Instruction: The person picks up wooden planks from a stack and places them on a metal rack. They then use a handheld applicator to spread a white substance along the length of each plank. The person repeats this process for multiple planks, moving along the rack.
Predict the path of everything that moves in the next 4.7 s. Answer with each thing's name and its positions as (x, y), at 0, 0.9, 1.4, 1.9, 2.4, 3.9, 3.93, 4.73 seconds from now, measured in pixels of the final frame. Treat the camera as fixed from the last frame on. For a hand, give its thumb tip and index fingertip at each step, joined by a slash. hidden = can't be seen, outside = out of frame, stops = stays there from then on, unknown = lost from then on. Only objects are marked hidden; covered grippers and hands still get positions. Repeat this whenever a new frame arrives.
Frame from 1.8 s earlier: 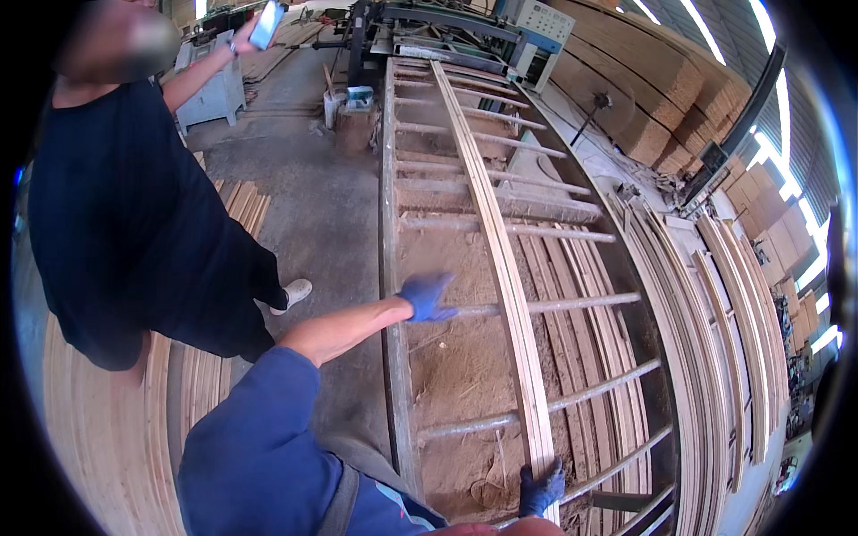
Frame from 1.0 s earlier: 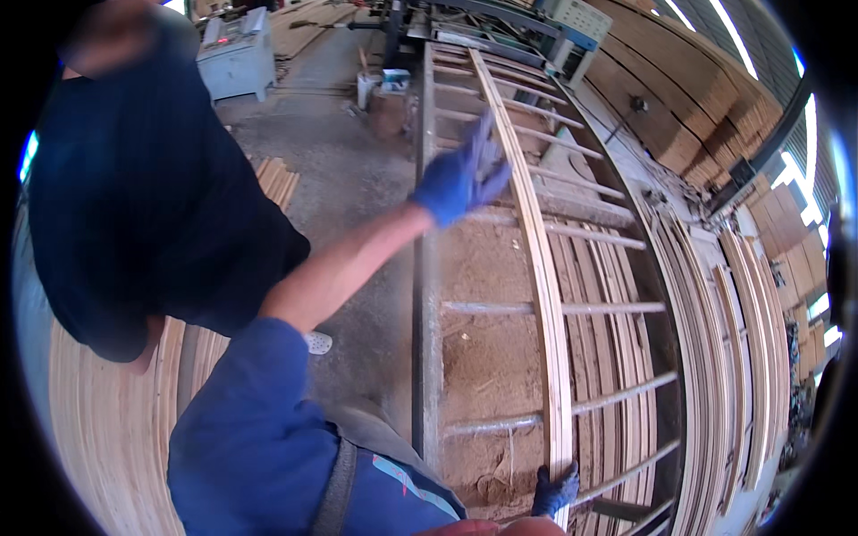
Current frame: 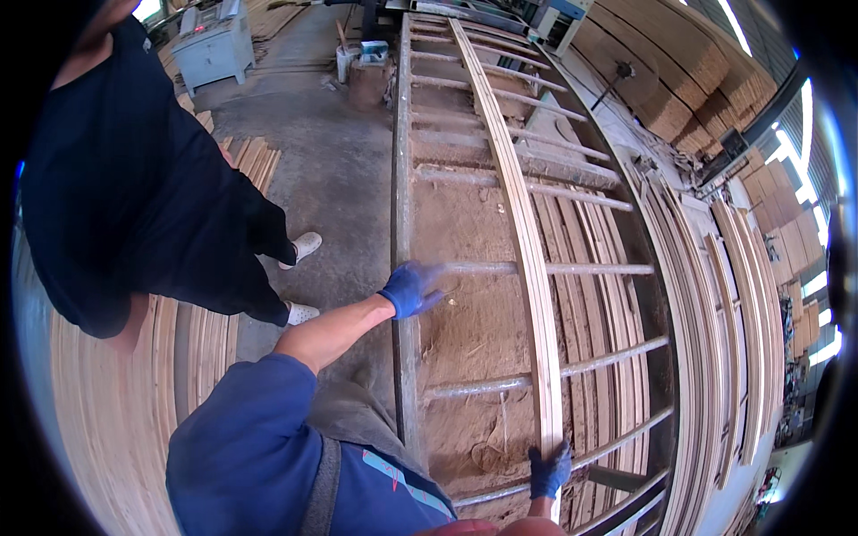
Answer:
left hand: (442, 289)/(444, 261) (476, 310)/(476, 298) (538, 322)/(527, 335) (544, 332)/(537, 343) (539, 320)/(534, 328) (339, 349)/(332, 337) (326, 356)/(318, 346) (291, 349)/(290, 358)
right hand: (531, 449)/(566, 439) (530, 458)/(568, 449) (537, 460)/(561, 453) (543, 455)/(561, 453) (549, 420)/(545, 426) (565, 428)/(567, 428) (565, 428)/(570, 428) (529, 370)/(562, 363)

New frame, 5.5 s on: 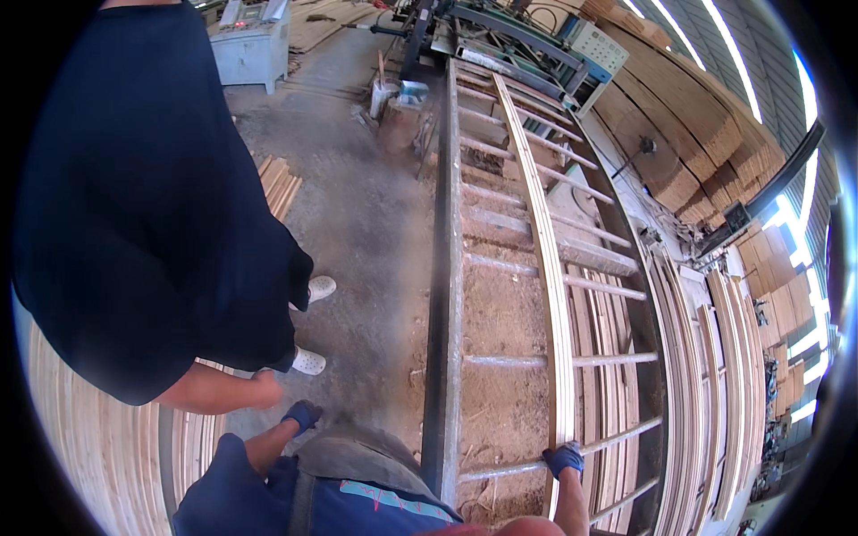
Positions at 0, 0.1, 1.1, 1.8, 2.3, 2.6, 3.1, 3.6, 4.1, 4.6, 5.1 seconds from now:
left hand: (321, 410)/(319, 414) (321, 409)/(319, 416) (257, 401)/(257, 400) (325, 201)/(319, 203) (419, 40)/(415, 40) (384, 150)/(380, 152) (315, 224)/(313, 232) (338, 192)/(335, 201) (335, 156)/(334, 165) (332, 148)/(332, 157) (359, 135)/(358, 142)
right hand: (547, 453)/(577, 444) (548, 449)/(577, 442) (566, 419)/(582, 421) (539, 255)/(560, 247) (542, 262)/(560, 255) (538, 257)/(558, 258) (529, 145)/(546, 145) (506, 150)/(524, 143) (513, 152)/(530, 149) (508, 109)/(524, 108) (506, 116)/(519, 117)

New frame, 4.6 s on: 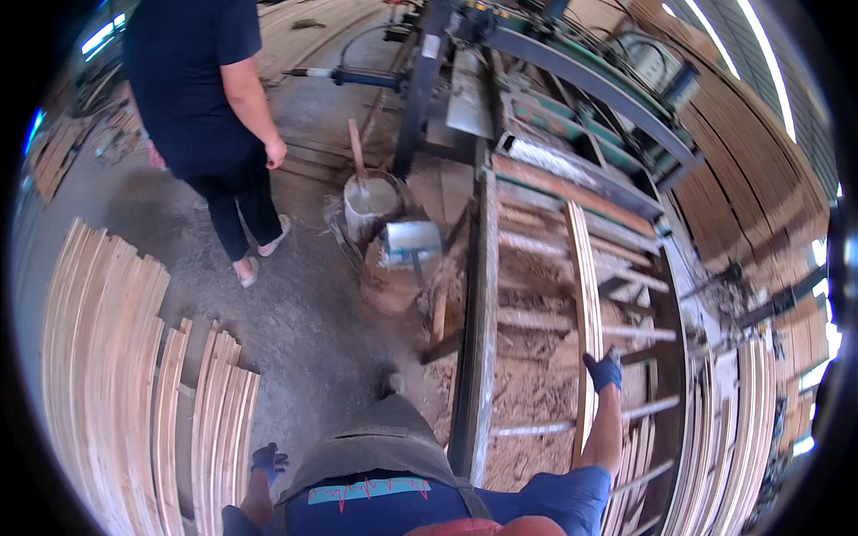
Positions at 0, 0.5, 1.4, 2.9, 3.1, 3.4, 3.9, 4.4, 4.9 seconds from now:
left hand: (275, 442)/(279, 446) (309, 422)/(310, 427) (293, 393)/(297, 399) (299, 249)/(292, 250) (290, 387)/(290, 398) (298, 393)/(299, 407) (298, 356)/(304, 366) (291, 382)/(299, 388) (249, 385)/(256, 389)
right hand: (588, 359)/(616, 349) (580, 348)/(601, 345) (576, 345)/(595, 345) (420, 179)/(419, 179) (528, 278)/(535, 274) (591, 363)/(602, 354) (581, 366)/(593, 371) (511, 255)/(514, 250) (405, 334)/(407, 341)

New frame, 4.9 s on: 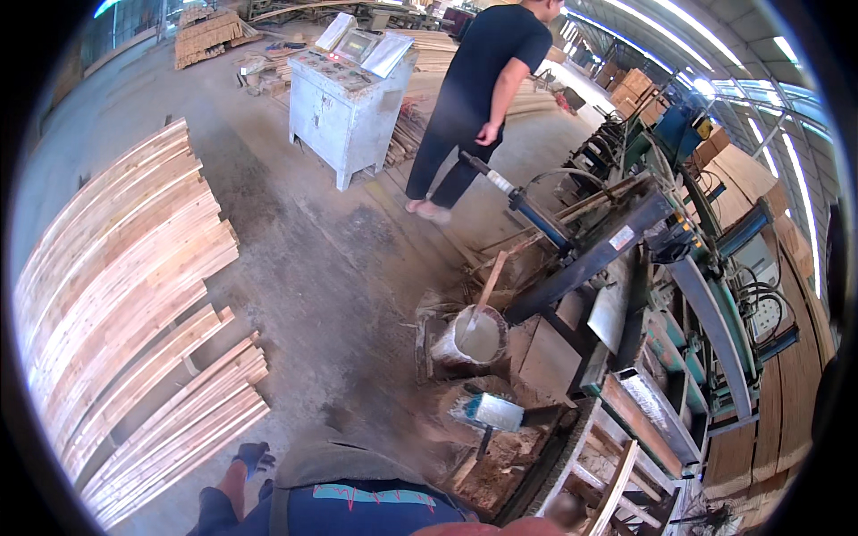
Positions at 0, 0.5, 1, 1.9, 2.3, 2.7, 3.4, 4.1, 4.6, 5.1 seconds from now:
left hand: (268, 446)/(271, 450) (258, 378)/(261, 385) (277, 327)/(279, 335) (270, 197)/(271, 204) (248, 230)/(252, 238) (238, 170)/(238, 178) (216, 146)/(219, 151) (181, 96)/(183, 99) (190, 103)/(194, 105) (245, 96)/(248, 99)
right hand: (438, 487)/(435, 491) (596, 413)/(600, 414) (490, 337)/(484, 344) (393, 267)/(391, 275) (323, 119)/(324, 121) (250, 48)/(248, 47) (228, 47)/(228, 47) (260, 93)/(260, 96) (235, 60)/(236, 64) (199, 81)/(201, 83)

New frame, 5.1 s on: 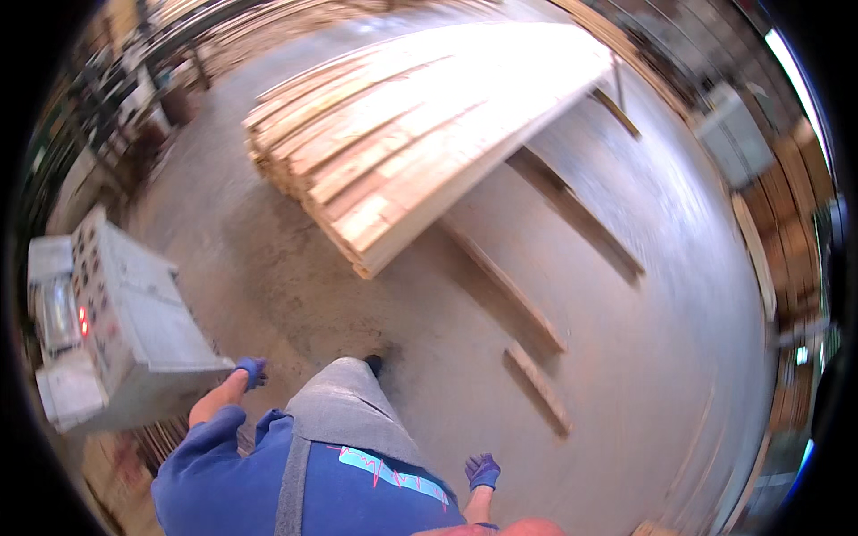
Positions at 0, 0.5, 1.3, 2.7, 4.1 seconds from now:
pair of long wooden planks: (385, 57) (385, 57) (385, 57) (385, 57) (332, 51)
left hand: (271, 360)/(273, 369) (227, 327)/(232, 333) (190, 287)/(196, 291) (238, 89)/(241, 89) (257, 75)/(257, 83)
right hand: (485, 453)/(478, 453) (377, 326)/(378, 331) (260, 137)/(262, 142) (284, 120)/(296, 132) (274, 82)/(277, 87)

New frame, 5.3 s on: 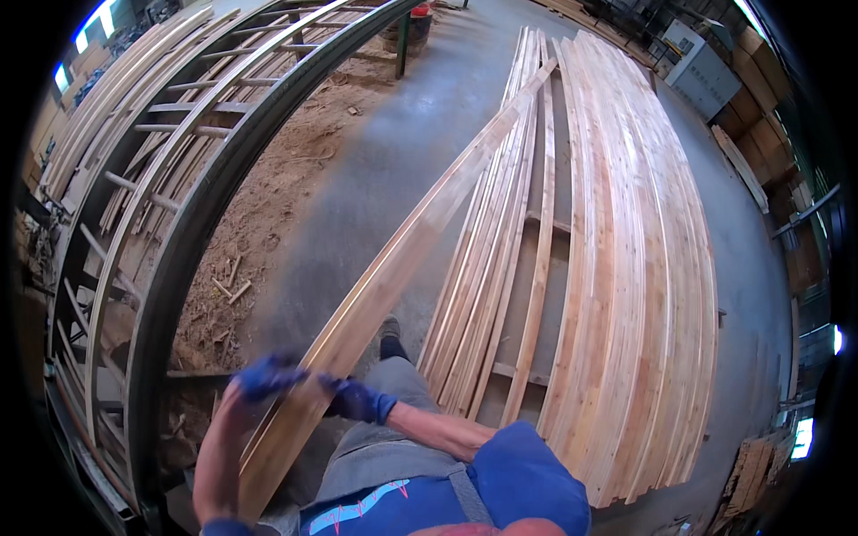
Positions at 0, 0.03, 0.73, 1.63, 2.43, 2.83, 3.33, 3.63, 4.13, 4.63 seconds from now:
pair of long wooden planks: (416, 241) (407, 234) (392, 141) (409, 101) (335, 46) (316, 34) (279, 78) (279, 77) (283, 74) (318, 34)
left hand: (304, 387)/(302, 377) (322, 345)/(318, 337) (221, 295)/(209, 287) (194, 297)/(178, 282) (168, 252)/(160, 247) (172, 214)/(159, 211) (181, 201)/(172, 199) (179, 194)/(170, 195) (249, 91)/(236, 86) (245, 104)/(234, 97)
right hand: (334, 368)/(320, 369) (318, 371)/(304, 372) (430, 147)/(408, 151) (425, 136)/(404, 138) (352, 52)/(331, 55) (326, 39)/(311, 45) (314, 40)/(314, 51) (306, 44)/(311, 52) (296, 48)/(302, 55) (298, 52)/(300, 63)

